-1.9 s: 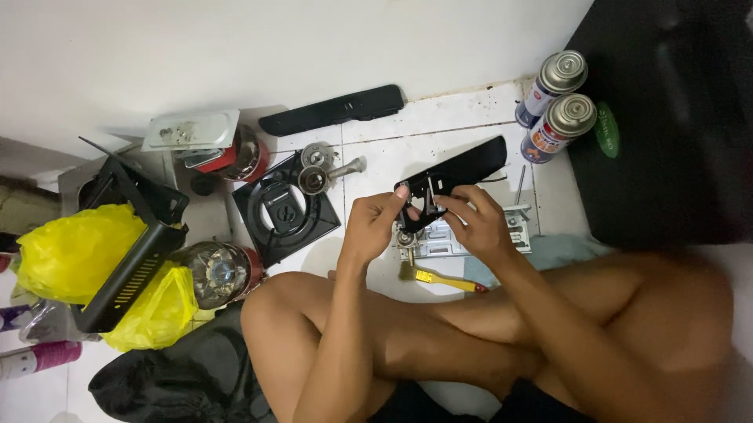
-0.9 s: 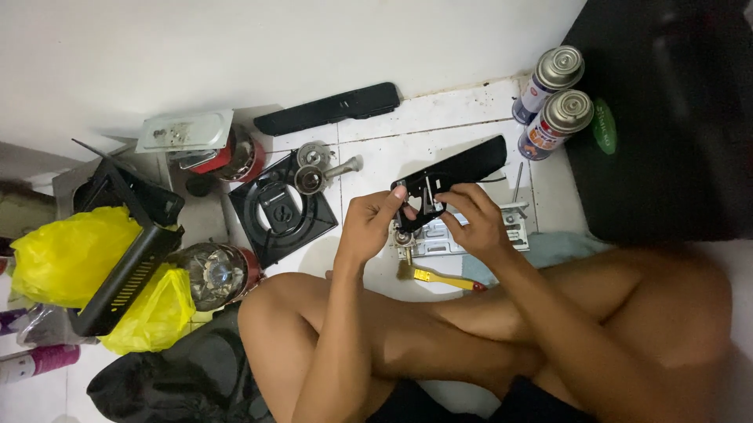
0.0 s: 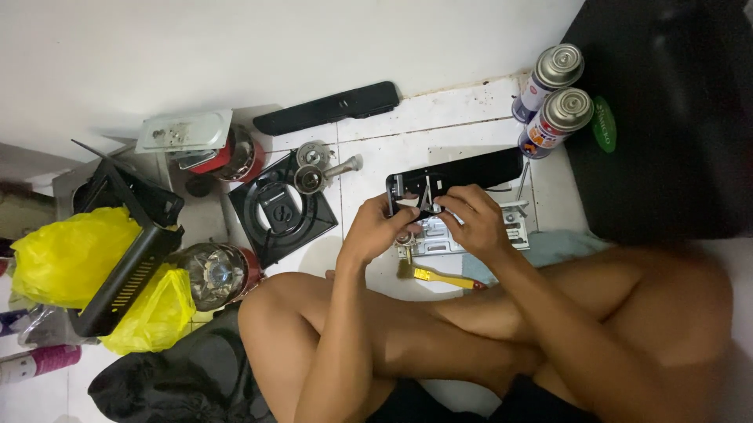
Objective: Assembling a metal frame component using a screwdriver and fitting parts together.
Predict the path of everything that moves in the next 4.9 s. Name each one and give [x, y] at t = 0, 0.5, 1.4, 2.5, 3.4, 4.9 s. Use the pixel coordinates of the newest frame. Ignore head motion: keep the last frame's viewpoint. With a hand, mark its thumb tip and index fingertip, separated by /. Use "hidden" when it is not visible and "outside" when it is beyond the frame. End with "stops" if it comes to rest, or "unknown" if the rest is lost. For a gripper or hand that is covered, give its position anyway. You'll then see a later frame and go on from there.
left hand: [419, 213]/[416, 216] [405, 211]/[414, 211] [404, 213]/[412, 220] [403, 212]/[410, 221] [402, 213]/[410, 224] [386, 207]/[393, 208]

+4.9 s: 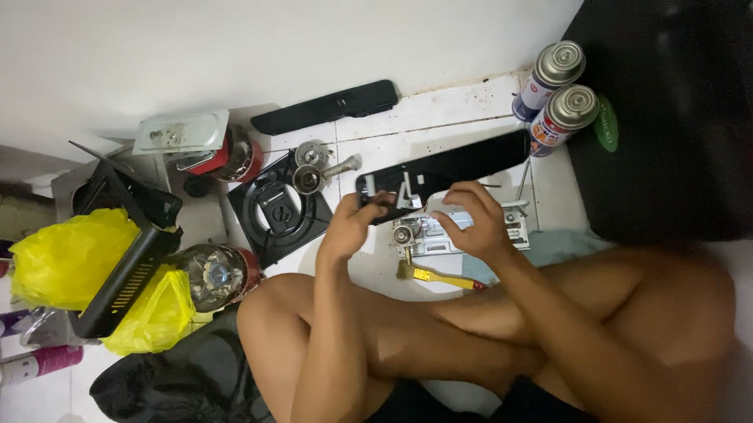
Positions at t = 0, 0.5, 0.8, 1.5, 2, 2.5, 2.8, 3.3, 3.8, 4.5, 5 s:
long black stove panel with wire: [445, 168] [452, 129] [463, 148] [476, 160] [443, 185] [446, 178] [448, 178] [450, 173] [448, 174] [386, 150] [394, 152]
left hand: [385, 208]/[392, 209] [350, 209]/[349, 193] [363, 215]/[363, 202] [388, 237]/[402, 197] [394, 205]/[423, 223] [393, 228]/[410, 200] [393, 231]/[405, 203] [401, 229]/[403, 200] [393, 217]/[403, 199] [358, 191]/[371, 175] [356, 205]/[372, 183]
right hand: [436, 210]/[442, 201] [502, 168]/[474, 178] [500, 172]/[481, 179] [506, 164]/[503, 170] [476, 173]/[470, 179] [473, 175]/[469, 184] [472, 174]/[468, 183] [474, 172]/[473, 179] [478, 170]/[468, 175] [466, 225]/[464, 185] [467, 243]/[432, 202]

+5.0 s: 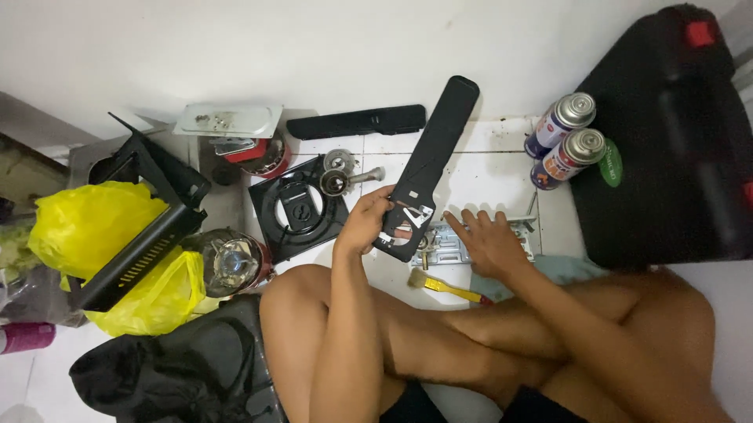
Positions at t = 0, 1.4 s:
silver metal tray with gas valve: [461, 242] [507, 238]
left hand: [390, 205]/[405, 188] [415, 202]/[427, 194]
right hand: [477, 256]/[449, 215] [510, 276]/[500, 196]

